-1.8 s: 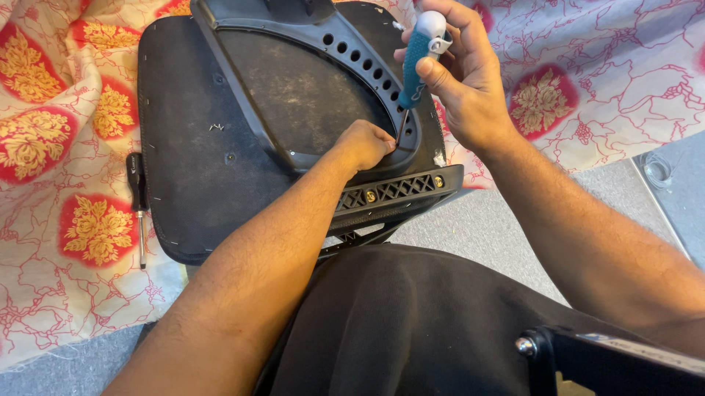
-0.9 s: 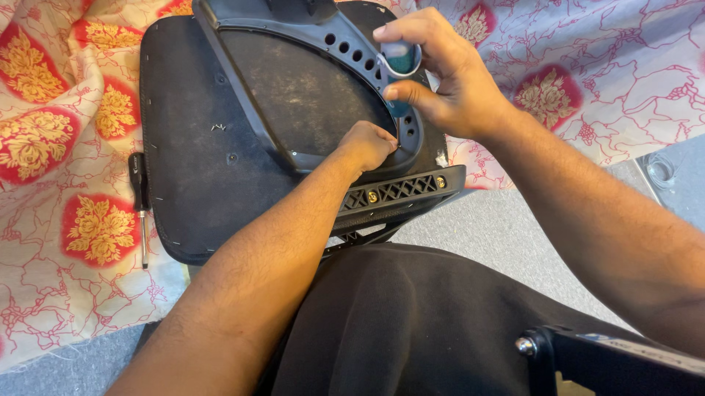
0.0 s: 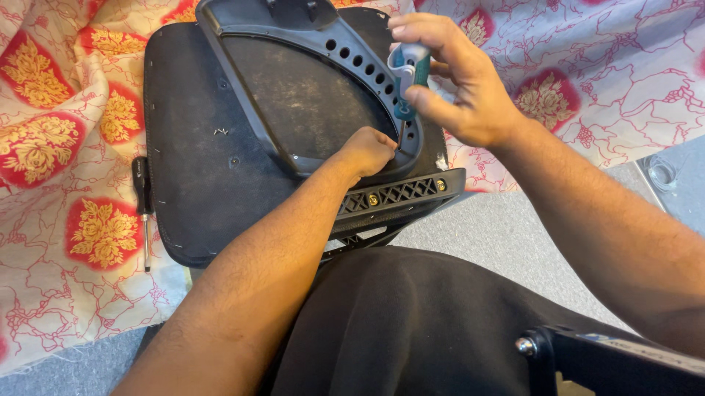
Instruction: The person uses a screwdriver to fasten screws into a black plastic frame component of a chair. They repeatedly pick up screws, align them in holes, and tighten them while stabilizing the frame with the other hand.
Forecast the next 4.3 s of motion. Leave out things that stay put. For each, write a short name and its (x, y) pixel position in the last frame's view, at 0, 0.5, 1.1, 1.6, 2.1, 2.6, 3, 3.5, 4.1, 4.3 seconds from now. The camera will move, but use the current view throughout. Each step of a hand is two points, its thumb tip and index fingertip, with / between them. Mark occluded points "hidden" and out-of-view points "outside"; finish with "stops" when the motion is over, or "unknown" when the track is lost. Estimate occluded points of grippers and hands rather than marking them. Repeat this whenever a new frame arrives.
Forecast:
right hand: (409, 100)/(400, 45) (408, 89)/(415, 40) (414, 88)/(401, 37) (390, 99)/(395, 44) (397, 113)/(389, 55) (406, 71)/(419, 24) (401, 85)/(412, 30) (403, 97)/(407, 49) (403, 73)/(412, 22) (410, 94)/(399, 41)

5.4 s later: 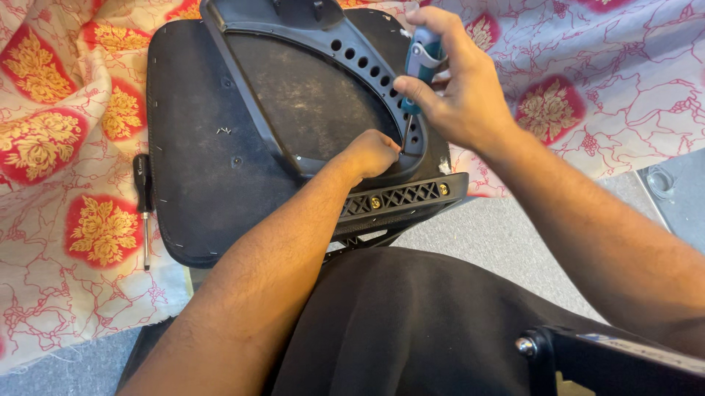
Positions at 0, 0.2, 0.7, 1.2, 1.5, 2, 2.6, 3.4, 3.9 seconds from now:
teal and white screwdriver: (419, 73) (422, 76) (419, 78) (426, 82) (441, 73) (424, 85) (411, 97) (539, 60) (511, 120)
left hand: (395, 157)/(402, 157) (394, 155)/(402, 155) (395, 154)/(402, 156) (393, 157)/(400, 154) (393, 156)/(399, 152) (395, 158)/(401, 154) (397, 157)/(404, 154) (414, 140)/(397, 138) (403, 118)/(402, 124)
right hand: (402, 88)/(418, 26) (419, 96)/(421, 35) (418, 90)/(409, 32) (423, 93)/(418, 42) (431, 80)/(449, 34) (415, 98)/(413, 58) (409, 114)/(386, 71) outside (507, 70)/(517, 50)

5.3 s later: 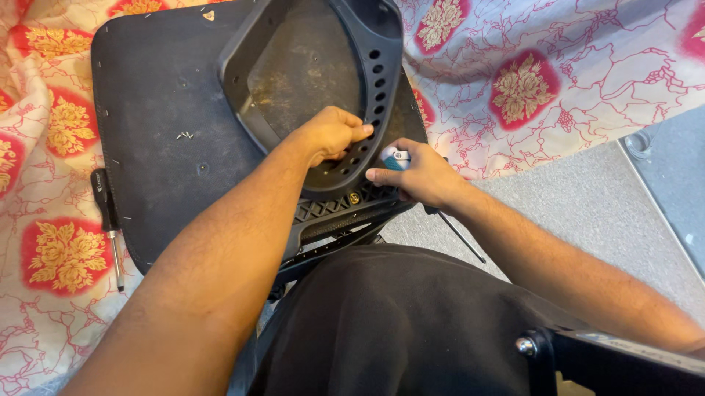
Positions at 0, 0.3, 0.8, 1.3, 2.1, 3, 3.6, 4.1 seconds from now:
teal and white screwdriver: (413, 181) (406, 173) (364, 168) (366, 164) (423, 71) (418, 64) stops
black plastic frame with holes: (313, 84) (313, 101) (303, 106) (308, 104) (304, 97) stops
small metal screw: hidden hidden hidden (186, 143) hidden (323, 125) stops
left hand: (371, 128)/(369, 141) (327, 161)/(332, 163) (285, 142)/(283, 137) (180, 149)/(176, 142) (313, 128)/(318, 120) (321, 130)/(326, 122) (314, 126)/(317, 114) (316, 130)/(318, 116)
right hand: (368, 174)/(383, 163) (364, 172)/(371, 145) (341, 185)/(344, 158) (343, 179)/(346, 156) (466, 31)/(459, 14) (454, 17)/outside (426, 46)/(472, 8) (431, 37)/(480, 2)

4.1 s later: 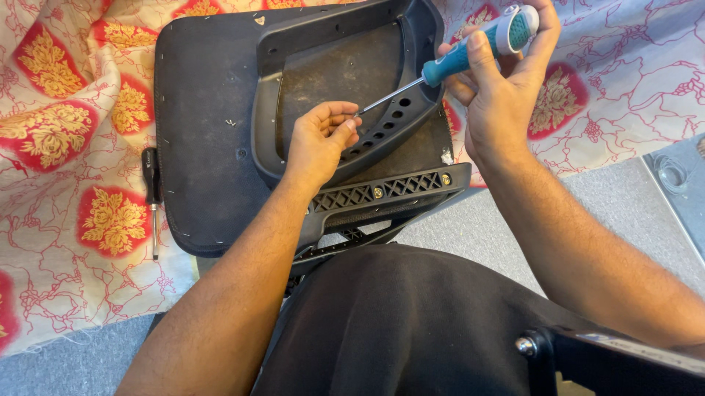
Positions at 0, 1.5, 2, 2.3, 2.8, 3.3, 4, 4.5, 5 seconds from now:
teal and white screwdriver: (458, 61) (401, 81) (381, 72) (390, 74) (387, 75) (384, 67) (376, 72) (371, 67) (384, 72)
small metal screw: (357, 114) (352, 151) stops
left hand: (352, 121)/(356, 108) (345, 151)/(351, 148) stops
right hand: (477, 35)/(531, 2) (389, 82)/(427, 18) (384, 65)/(399, 4) (385, 63)/outside (379, 80)/(396, 23) (377, 66)/(384, 12) (358, 79)/(374, 7) (362, 76)/(362, 8) (368, 65)/(389, 19)

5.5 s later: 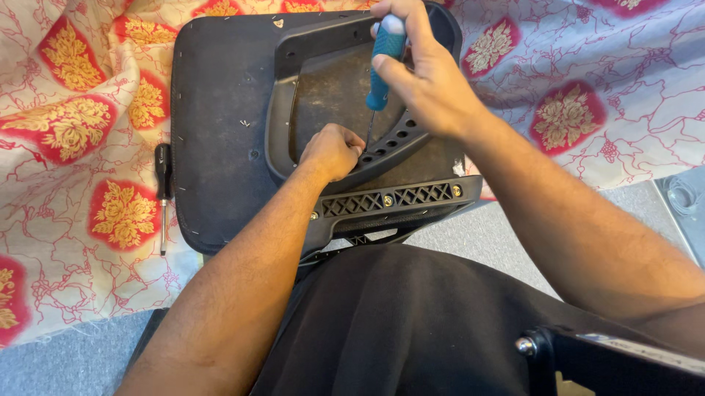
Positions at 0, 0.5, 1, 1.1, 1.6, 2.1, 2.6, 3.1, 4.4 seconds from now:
teal and white screwdriver: (382, 72) (383, 78) (390, 73) (393, 76) (401, 76) (385, 71) (383, 75) (396, 76) (391, 73)
left hand: (358, 152)/(361, 147) (358, 151)/(360, 148) (355, 154)/(355, 154) stops
right hand: (371, 67)/(372, 16) (377, 95)/(379, 23) (392, 80)/(388, 29) (381, 69)/(390, 23) (383, 53)/(401, 11) (368, 72)/(387, 18) (365, 73)/(380, 23) (375, 59)/(394, 22) (384, 64)/(399, 21)

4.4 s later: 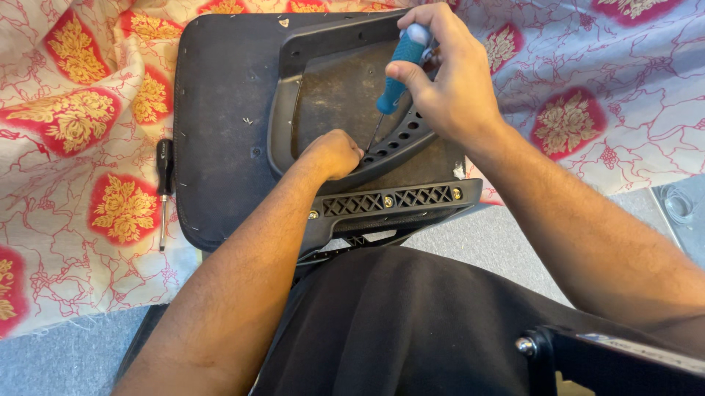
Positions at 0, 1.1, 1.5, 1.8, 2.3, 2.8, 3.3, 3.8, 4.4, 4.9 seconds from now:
teal and white screwdriver: (400, 75) (391, 76) (377, 78) (392, 81) (389, 82) (388, 79) (397, 74) (384, 76) stops
left hand: (361, 154)/(356, 160) (408, 106)/(384, 75) (389, 97)/(378, 71) (396, 106)/(378, 77) (391, 113)/(375, 102) (395, 177)/(372, 137) (384, 178)/(362, 151) (385, 177)/(362, 150) (385, 178)/(360, 154) (386, 179)/(363, 156)
right hand: (393, 66)/(410, 23) (389, 78)/(379, 26) (391, 105)/(388, 33) (390, 97)/(387, 30) (393, 94)/(386, 21) (371, 77)/(383, 27) (379, 81)/(415, 11) (366, 79)/(382, 29) (363, 89)/(382, 27) (361, 80)/(381, 34)

